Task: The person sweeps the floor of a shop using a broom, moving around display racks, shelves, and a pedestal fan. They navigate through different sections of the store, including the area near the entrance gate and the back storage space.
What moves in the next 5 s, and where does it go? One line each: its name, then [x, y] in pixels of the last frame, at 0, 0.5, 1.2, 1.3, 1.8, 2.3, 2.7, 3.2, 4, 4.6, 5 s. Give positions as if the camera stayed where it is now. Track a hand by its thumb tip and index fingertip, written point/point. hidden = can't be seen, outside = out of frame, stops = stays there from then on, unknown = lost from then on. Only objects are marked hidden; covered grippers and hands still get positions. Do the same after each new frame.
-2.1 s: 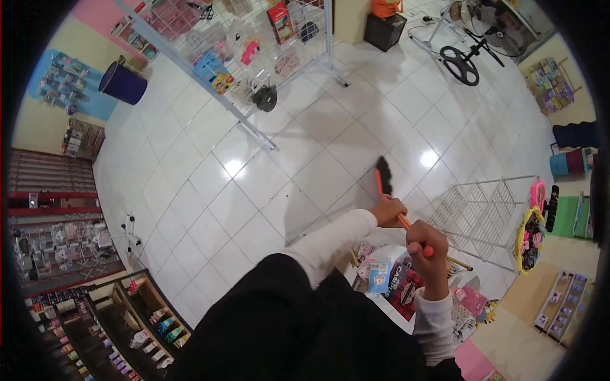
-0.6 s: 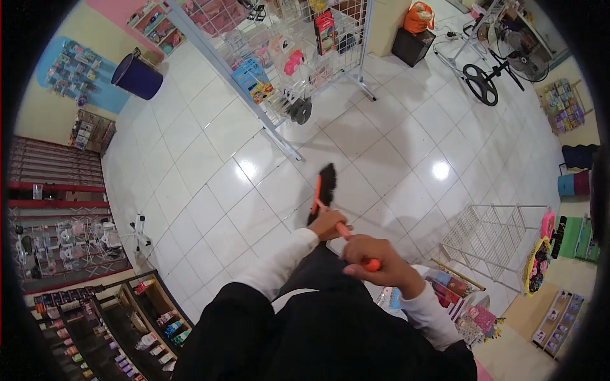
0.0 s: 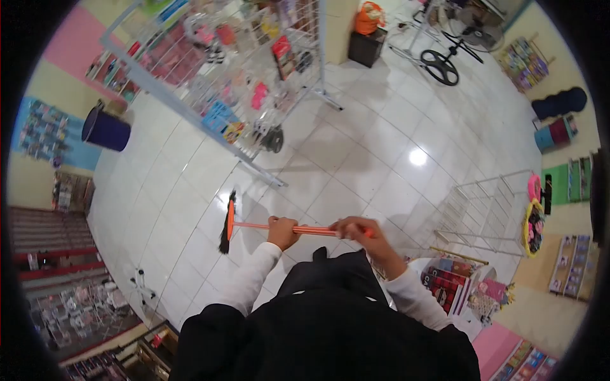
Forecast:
orange broom with black bristles: [262, 227] [453, 189] [430, 146] [419, 153] [282, 227] [259, 269] [229, 272] [229, 249] [386, 140] [289, 219] [214, 270]
left hand: [304, 228]/[293, 232] [472, 226]/[468, 219] [431, 175]/[423, 175] [421, 183]/[413, 184] [315, 230]/[310, 234] [321, 250]/[308, 257] [271, 261]/[267, 266] [281, 234]/[269, 243] [397, 160]/[394, 161] [335, 213]/[326, 223] [254, 253]/[249, 258]
right hand: [346, 227]/[345, 236] [559, 215]/[547, 234] [468, 181]/[472, 176] [467, 187]/[471, 182] [344, 236]/[346, 235] [324, 307]/[333, 299] [254, 313]/[258, 307] [294, 269]/[297, 267] [399, 179]/[405, 174] [342, 228]/[351, 222] [250, 286]/[253, 286]

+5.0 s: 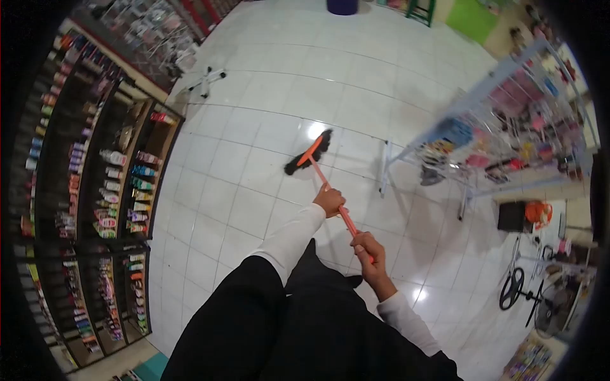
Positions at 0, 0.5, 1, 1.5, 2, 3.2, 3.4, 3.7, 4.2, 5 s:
orange broom with black bristles: [324, 182] [192, 247] [211, 247] [198, 162] [158, 236] [128, 207] [119, 258] [147, 302] [134, 233] [107, 206]
left hand: [346, 211]/[338, 207] [250, 237]/[245, 241] [249, 232]/[247, 237] [239, 151]/[238, 159] [207, 209]/[204, 220] [167, 173]/[168, 182] [148, 223]/[152, 232] [170, 281]/[175, 287] [160, 212]/[162, 218] [139, 194]/[139, 202]
right hand: [358, 246]/[356, 248] [204, 199]/[216, 211] [217, 218]/[217, 220] [192, 172]/[191, 164] [134, 184]/[138, 173] [82, 201]/[93, 181] [72, 227]/[83, 220] [132, 280]/[131, 275] [117, 222]/[117, 221] [86, 182]/[92, 174]

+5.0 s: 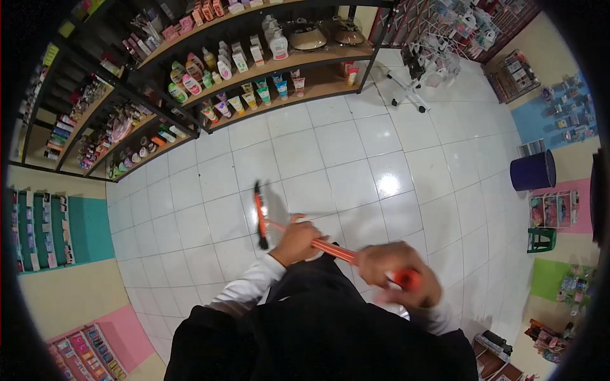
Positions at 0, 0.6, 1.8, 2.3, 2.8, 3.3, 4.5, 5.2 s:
orange broom with black bristles: [282, 228] [355, 158] [418, 199] [409, 128] [259, 120] [363, 73] [321, 80] [395, 66]
left hand: [328, 242]/[315, 245] [369, 186]/[361, 184] [423, 230]/[415, 229] [417, 189]/[413, 179] [281, 149]/[274, 154] [382, 113]/[374, 114] [342, 119]/[337, 119] [408, 121]/[393, 120]
right hand: [372, 305]/[386, 287] [396, 206]/[398, 206] [463, 242]/[469, 241] [490, 175]/[496, 181] [310, 112]/[310, 114] [384, 72]/[388, 76] [361, 79]/[361, 83] [487, 68]/[483, 84]

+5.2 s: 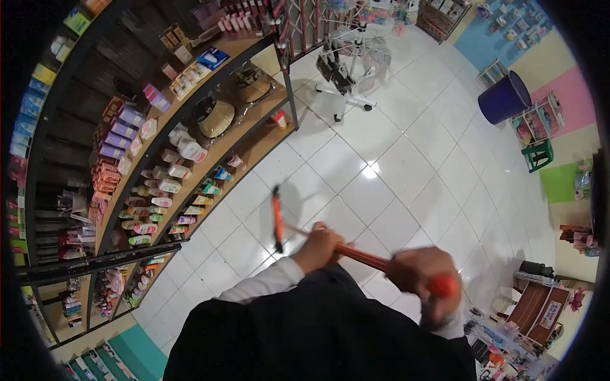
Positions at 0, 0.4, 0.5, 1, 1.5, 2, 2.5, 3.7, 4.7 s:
orange broom with black bristles: [305, 233] [321, 215] [346, 200] [370, 135] [325, 119] [388, 103] [357, 96] [399, 117] [399, 270]
left hand: [352, 247]/[335, 253] [351, 229]/[342, 235] [375, 217]/[363, 221] [403, 186]/[385, 182] [345, 157]/[340, 157] [404, 148]/[393, 147] [379, 143]/[366, 143] [393, 151]/[384, 150] [357, 289]/[361, 283]
right hand: [423, 312]/[423, 295] [382, 253]/[387, 253] [402, 239]/[408, 243] [468, 187]/[475, 188] [387, 113]/[387, 123] [414, 112]/[420, 118] [425, 91]/[429, 101] [390, 124]/[397, 130] [400, 299]/[397, 303]

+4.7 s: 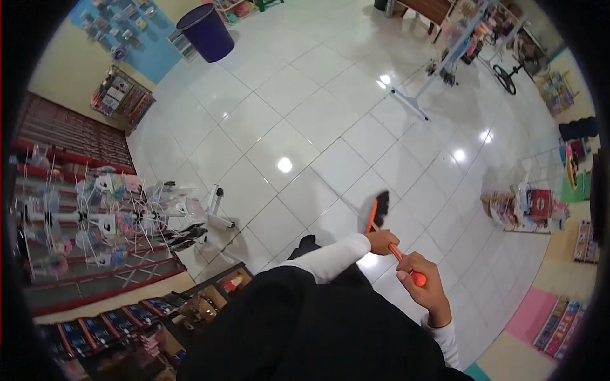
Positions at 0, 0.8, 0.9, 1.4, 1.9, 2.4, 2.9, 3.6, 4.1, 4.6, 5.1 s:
orange broom with black bristles: [376, 228] [287, 160] [304, 170] [306, 177] [289, 142] [437, 214] [409, 176] [470, 134] [441, 104] [386, 72] [470, 77]
left hand: [395, 253]/[389, 249] [329, 193]/[320, 189] [354, 212]/[342, 203] [334, 218]/[328, 212] [322, 177]/[312, 173] [454, 262]/[451, 254] [400, 213]/[393, 206] [490, 194]/[482, 185] [442, 147]/[437, 143] [396, 112]/[389, 111] [487, 116]/[483, 116]
right hand: [399, 275]/[403, 276] [343, 208]/[342, 216] [388, 216]/[382, 231] [307, 211]/[311, 213] [342, 195]/[341, 199] [525, 237]/[513, 251] [437, 221]/[441, 220] [572, 156]/[560, 178] [469, 106]/[469, 109] [450, 81]/[446, 89] [508, 65]/[509, 74]

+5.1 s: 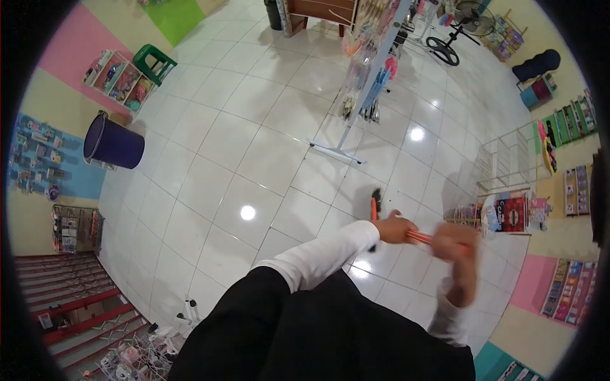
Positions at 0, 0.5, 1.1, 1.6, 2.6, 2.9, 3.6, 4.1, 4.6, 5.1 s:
orange broom with black bristles: [376, 217] [287, 192] [263, 158] [187, 213] [166, 332] [201, 319] [142, 293] [147, 352] [156, 339] [129, 336]
left hand: [412, 244]/[407, 239] [311, 211]/[303, 211] [314, 166]/[305, 172] [235, 215]/[232, 214] [188, 293]/[186, 291] [213, 291]/[213, 289] [154, 264]/[150, 268] [154, 317]/[162, 323] [162, 308]/[167, 311] [135, 307]/[139, 313]
right hand: [443, 238]/[441, 252] [314, 234]/[325, 231] [286, 198]/[295, 188] [196, 212]/[202, 216] [120, 290]/[127, 284] [164, 298]/[167, 293] [135, 296]/[129, 291] [106, 342]/[104, 333] [124, 335]/[123, 332] [118, 347]/[113, 343]

